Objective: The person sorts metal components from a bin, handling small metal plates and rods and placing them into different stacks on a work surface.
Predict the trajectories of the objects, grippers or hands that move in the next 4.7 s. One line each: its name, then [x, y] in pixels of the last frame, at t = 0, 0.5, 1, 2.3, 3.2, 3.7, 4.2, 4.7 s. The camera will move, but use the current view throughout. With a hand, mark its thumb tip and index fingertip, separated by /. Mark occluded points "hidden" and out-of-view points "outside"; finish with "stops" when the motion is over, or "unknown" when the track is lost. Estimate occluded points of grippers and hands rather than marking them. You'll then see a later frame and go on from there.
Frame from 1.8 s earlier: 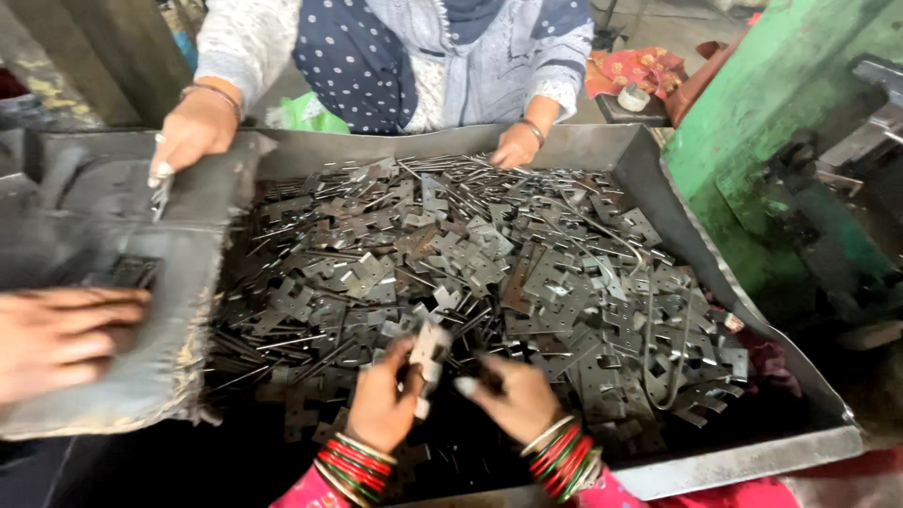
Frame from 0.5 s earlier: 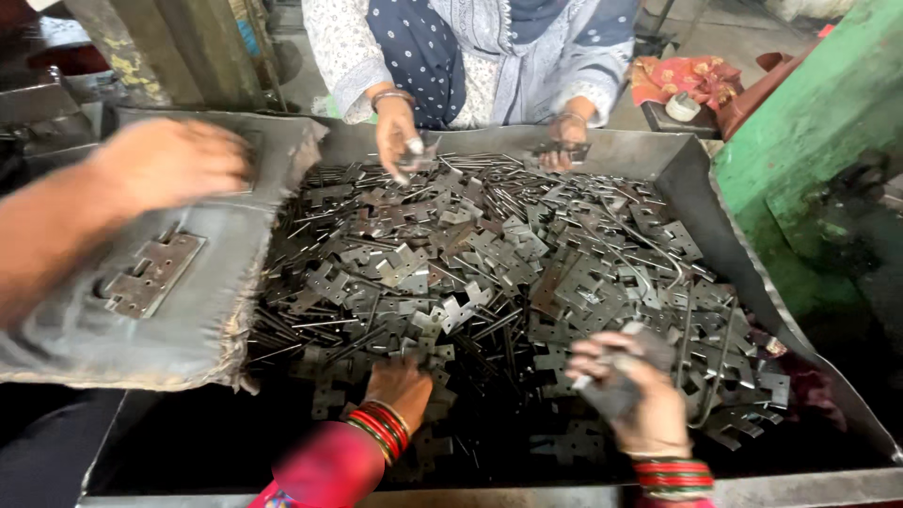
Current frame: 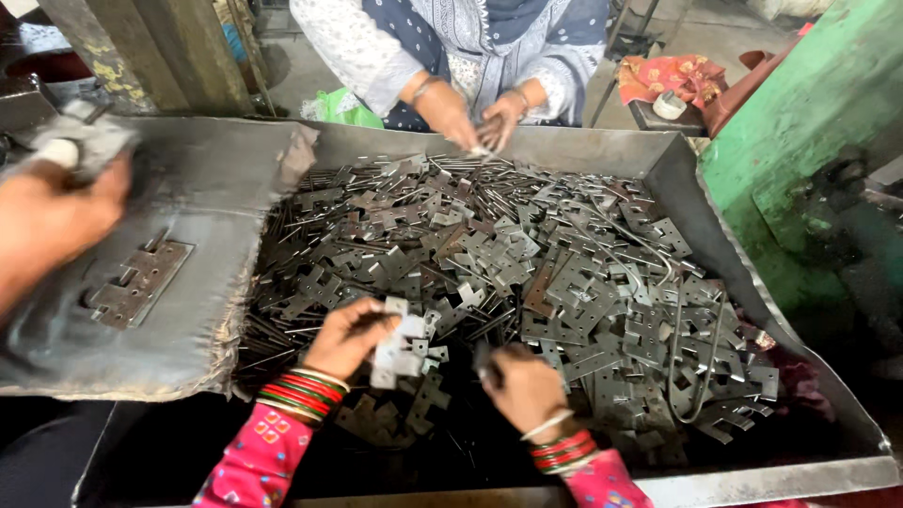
notched steel hinge plate: [487, 364] [501, 392] [415, 321] [152, 275] stops
shiny steel hinge plate: [398, 343] [460, 354] hidden hidden hidden hidden hidden hidden
steel hinge: hidden hidden hidden [463, 387] [473, 374] [457, 337] [101, 255] [93, 292]
left hand: [392, 332]/[391, 328] [483, 369]/[466, 334] [393, 348]/[401, 310] [428, 399]/[421, 384] [467, 406]/[464, 354] [436, 368]/[441, 324] [94, 269]/[96, 269] [407, 365]/[395, 358]
right hand: [488, 380]/[498, 371] [523, 358]/[499, 359] [551, 396]/[539, 369] [474, 412]/[489, 396] [481, 376]/[472, 357] [582, 391]/[571, 357] [573, 399]/[565, 363] [623, 378]/[606, 343]

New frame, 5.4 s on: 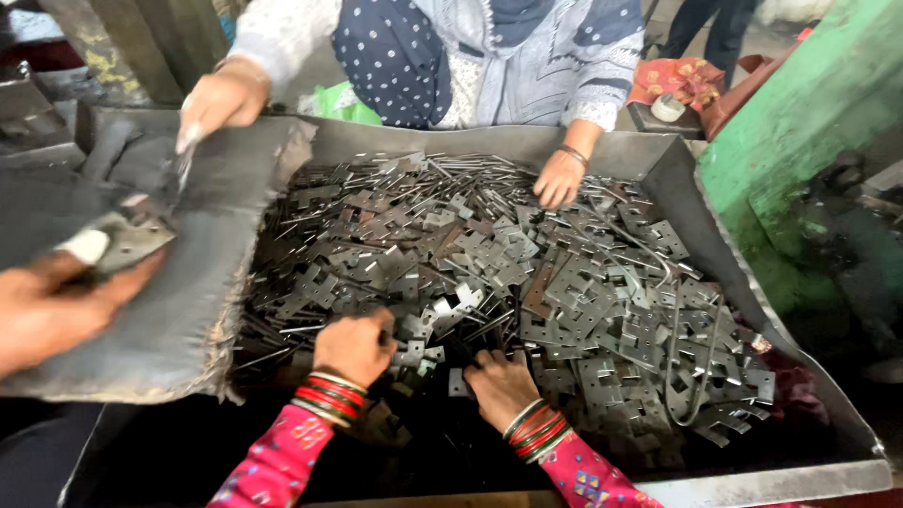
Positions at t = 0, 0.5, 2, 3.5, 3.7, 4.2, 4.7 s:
notched steel hinge plate: [466, 381] [590, 366] [65, 298] stops
steel hinge: hidden hidden hidden [492, 380] [469, 367] [62, 297] [55, 302]
notched steel hinge plate: hidden hidden hidden hidden hidden [555, 365] [652, 343]
left hand: [388, 343]/[383, 327] [381, 339]/[392, 306] [399, 367]/[407, 342] [480, 388]/[477, 358] [452, 389]/[446, 349] [151, 276]/[138, 241] [422, 391]/[424, 386]
right hand: [483, 390]/[477, 380] [576, 337]/[555, 338] [573, 377]/[573, 353] [535, 360]/[506, 363] [503, 369]/[484, 356] [561, 382]/[576, 355] [703, 340]/[644, 329]

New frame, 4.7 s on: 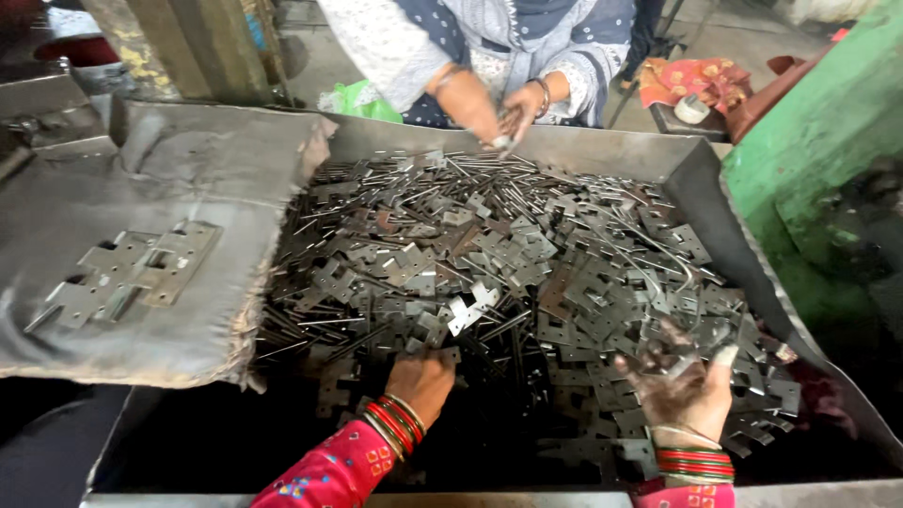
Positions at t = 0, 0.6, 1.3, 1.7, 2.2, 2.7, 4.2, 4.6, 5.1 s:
notched steel hinge plate: [677, 346] [523, 379] [560, 393] [443, 311] [95, 279] stops
shiny steel hinge plate: hidden [445, 366] [459, 336] hidden hidden hidden hidden hidden hidden
rusty steel hinge: hidden hidden hidden hidden hidden [640, 365] [515, 404] [446, 287] [187, 241]
left hand: [440, 385]/[442, 381] [447, 384]/[433, 361] [464, 361]/[466, 327] [419, 331]/[426, 299] [214, 249]/[180, 216] [452, 423]/[455, 415] [522, 434]/[504, 376] [413, 301]/[425, 278] [193, 250]/[155, 206]
right hand: [731, 344]/[669, 332] [545, 401]/[533, 371] [567, 360]/[549, 356] [552, 404]/[570, 375] [569, 400]/[570, 376] [698, 364]/[696, 362] [548, 367]/[513, 368] [593, 435]/[614, 386] [617, 378]/[631, 366]

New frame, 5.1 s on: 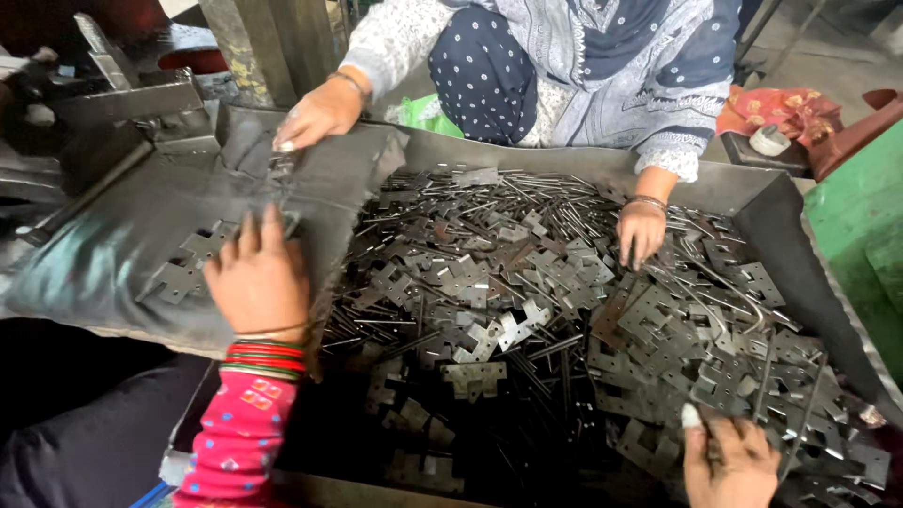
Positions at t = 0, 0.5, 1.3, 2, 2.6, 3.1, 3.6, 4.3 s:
notched steel hinge plate: hidden [739, 475] [689, 430] [522, 383] [234, 192] [199, 254] stops
notched steel hinge plate: hidden hidden hidden hidden hidden hidden [688, 455] [733, 434]
shiny steel hinge plate: hidden hidden hidden hidden hidden hidden [477, 342] [472, 316]
left hand: [291, 242]/[267, 200] [460, 419]/[462, 414] [477, 326]/[474, 320] [508, 393]/[519, 362] [205, 204]/[204, 203] [450, 293]/[442, 284] [481, 362]/[485, 342] [466, 316]/[470, 312]
right hand: [683, 422]/[700, 412] [771, 446]/[759, 401] [678, 416]/[667, 411] [572, 448]/[595, 414] [639, 442]/[649, 413] [658, 421]/[666, 401] [724, 411]/[669, 406] [726, 412]/[707, 408]

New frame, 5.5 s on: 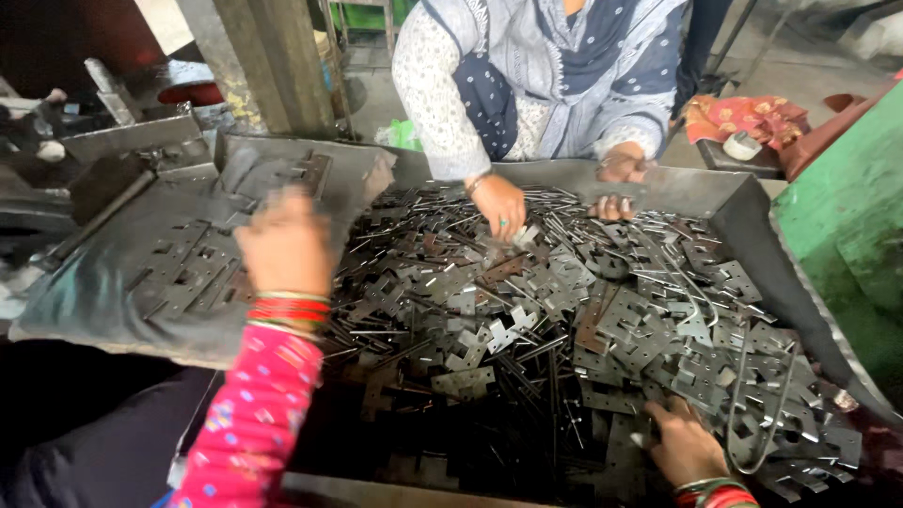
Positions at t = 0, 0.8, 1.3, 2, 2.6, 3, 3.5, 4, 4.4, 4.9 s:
shiny steel hinge plate: hidden [465, 355] [496, 368] [523, 385] [270, 235] [264, 248] [264, 248] [264, 248] [264, 248] hidden
notched steel hinge plate: hidden [642, 434] [593, 410] [555, 405] hidden hidden hidden hidden hidden hidden
notched steel hinge plate: hidden hidden hidden hidden hidden hidden [728, 425] [538, 372] [619, 414] hidden
shiny steel hinge plate: hidden hidden hidden hidden hidden hidden hidden [472, 359] [485, 347] [449, 306]
left hand: [317, 221]/[296, 204] [468, 399]/[470, 370] [490, 367]/[490, 362] [511, 405]/[520, 377] [278, 250]/[261, 214] [460, 369]/[459, 356] [457, 364]/[448, 355] [468, 357]/[475, 351] [484, 347]/[484, 339] [445, 336]/[438, 323]
right hand: [655, 446]/[650, 408] [651, 393]/[620, 398] [592, 426]/[587, 404] [547, 417]/[546, 390] [618, 418]/[606, 397] [614, 433]/[615, 408] [734, 400]/[727, 375] [544, 386]/[553, 381] [633, 371]/[604, 368] [584, 361]/[599, 335]

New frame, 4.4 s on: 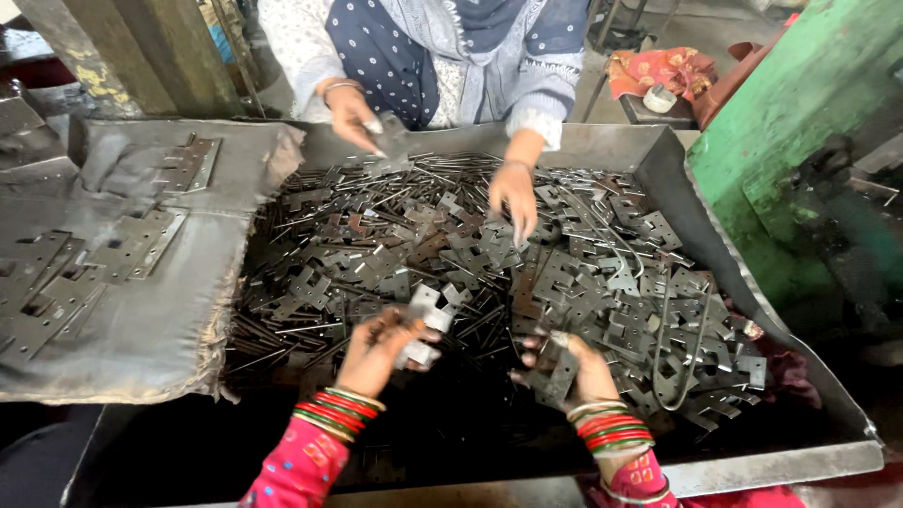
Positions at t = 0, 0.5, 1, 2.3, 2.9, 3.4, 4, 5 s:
shiny steel hinge plate: [422, 325] [380, 287] [152, 241] [139, 230] hidden hidden hidden hidden
steel hinge: hidden hidden hidden hidden [467, 374] [232, 218] [115, 245] [115, 245]
left hand: [416, 325]/[417, 317] [372, 320]/[362, 308] [186, 280]/[146, 249] [380, 394]/[383, 374] [452, 390]/[448, 347] [228, 266]/[218, 225] [391, 352]/[378, 353] [425, 427]/[417, 405]
right hand: [563, 329]/[537, 328] [520, 324]/[532, 297] [520, 318]/[524, 304] [520, 381]/[516, 369] [497, 354]/[479, 364] [546, 315]/[556, 290] [573, 289]/[577, 274] [510, 324]/[513, 313]

